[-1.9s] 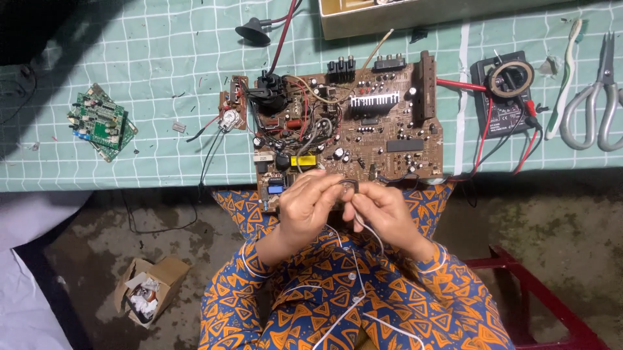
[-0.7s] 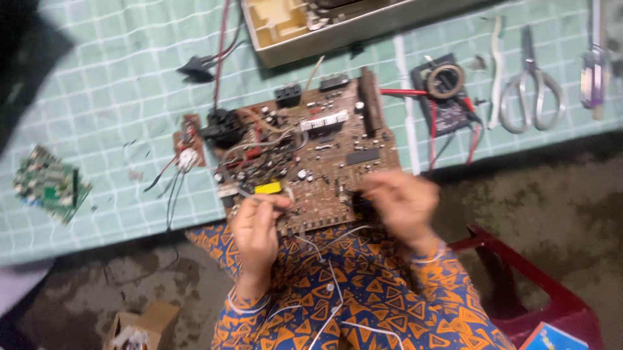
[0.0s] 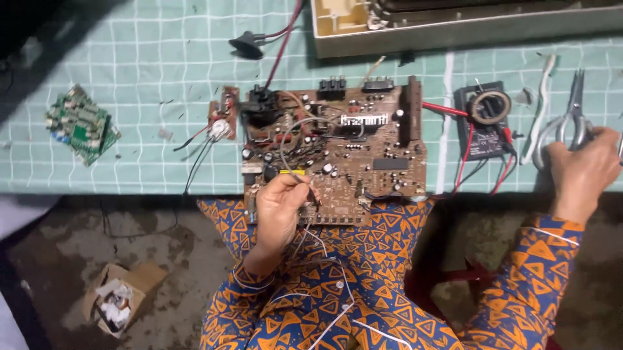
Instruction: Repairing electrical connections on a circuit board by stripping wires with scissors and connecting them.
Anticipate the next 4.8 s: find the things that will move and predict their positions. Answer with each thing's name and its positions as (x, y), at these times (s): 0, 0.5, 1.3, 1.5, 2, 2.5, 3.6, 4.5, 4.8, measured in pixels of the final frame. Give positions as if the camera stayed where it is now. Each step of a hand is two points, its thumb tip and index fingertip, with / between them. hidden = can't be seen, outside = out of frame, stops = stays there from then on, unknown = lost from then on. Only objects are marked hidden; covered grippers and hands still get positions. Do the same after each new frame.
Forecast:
grey-handled scissors: (574, 122) (495, 157) (349, 222) (344, 229) (351, 217) stops
grey sheathed cable: (283, 156) (279, 156) (265, 157) (262, 159) (262, 168) (268, 195) (252, 205) (257, 205) (260, 203)
left hand: (305, 186)/(308, 181) (300, 187)/(309, 181) (295, 196)/(298, 183) (291, 196)/(294, 179) (287, 196)/(288, 177) (286, 195)/(289, 180) (293, 189)/(297, 175) (299, 187)/(304, 176) (299, 188)/(305, 179)
right hand: (561, 148)/(593, 133) (555, 187)/(561, 172) (325, 226)/(333, 194) (324, 235)/(332, 197) (337, 245)/(348, 193) (344, 238)/(346, 196) (337, 241)/(340, 198) (342, 231)/(342, 196) (345, 228)/(343, 197)

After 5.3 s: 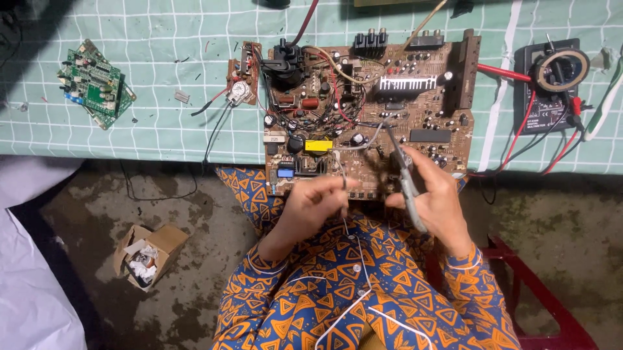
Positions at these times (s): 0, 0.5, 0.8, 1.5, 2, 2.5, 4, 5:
grey-handled scissors: (407, 183) (390, 177) (415, 171) (444, 184) (430, 208) (412, 189) (416, 166) (373, 177)
grey sheathed cable: (341, 165) (349, 187) (332, 137) (301, 177) (366, 174) (368, 185) (326, 147) (291, 102)
left hand: (346, 195)/(359, 186) (366, 248)/(387, 242) (341, 180)/(354, 170) (281, 138)/(288, 132) (349, 181)/(355, 172) (353, 189)/(362, 178) (343, 191)/(345, 188) (306, 160)/(310, 152)
right hand: (383, 201)/(398, 147) (372, 201)/(381, 152) (393, 209)/(411, 144) (424, 227)/(436, 156) (397, 208)/(415, 184) (385, 183)/(396, 164) (379, 175)/(391, 151) (351, 225)/(369, 153)

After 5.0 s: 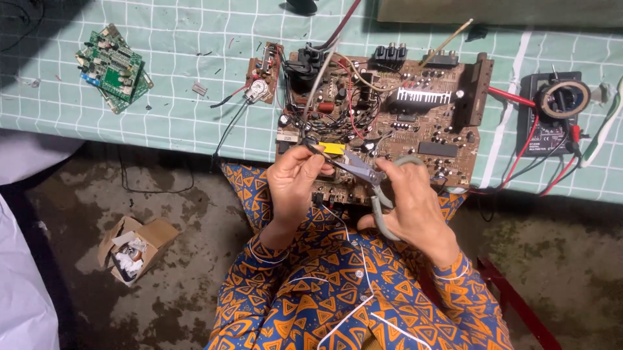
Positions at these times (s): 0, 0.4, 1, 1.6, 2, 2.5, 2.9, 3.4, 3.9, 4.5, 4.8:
grey sheathed cable: (311, 102) (225, 207) (242, 189) (243, 187) (247, 189) (251, 188) (252, 187) (253, 187) (256, 189) (259, 185) (258, 184)
right hand: (356, 228)/(380, 159) (355, 219)/(375, 159) (352, 215)/(372, 161) (351, 212)/(371, 161) (354, 210)/(371, 160) (360, 203)/(371, 160) (366, 203)/(373, 164) (364, 212)/(381, 161) (358, 224)/(379, 157) (358, 221)/(378, 159) (361, 219)/(381, 159)

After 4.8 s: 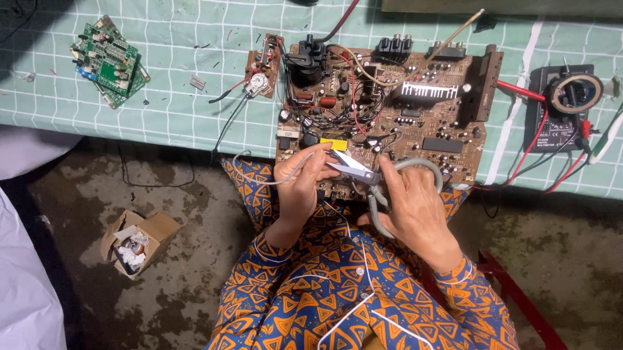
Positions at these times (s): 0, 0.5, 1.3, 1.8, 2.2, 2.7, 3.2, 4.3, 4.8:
grey sheathed cable: (257, 182) (256, 179) (257, 188) (259, 190) (258, 189) (259, 188) (259, 189) (265, 193) (268, 194)
right hand: (362, 216)/(383, 156) (361, 206)/(381, 158) (352, 225)/(376, 155) (357, 213)/(375, 156) (358, 208)/(374, 157) (363, 205)/(374, 160) (360, 209)/(373, 160) (358, 204)/(368, 165) (363, 218)/(383, 156)

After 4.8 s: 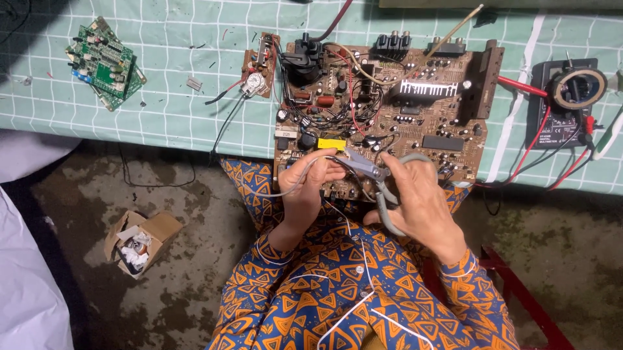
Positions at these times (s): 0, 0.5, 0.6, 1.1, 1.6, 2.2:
grey sheathed cable: (267, 195) (278, 191) (278, 190) (280, 182) (280, 181) (279, 187)
right hand: (363, 218)/(382, 155) (364, 211)/(382, 156) (363, 209)/(380, 155) (370, 192)/(380, 155) stops

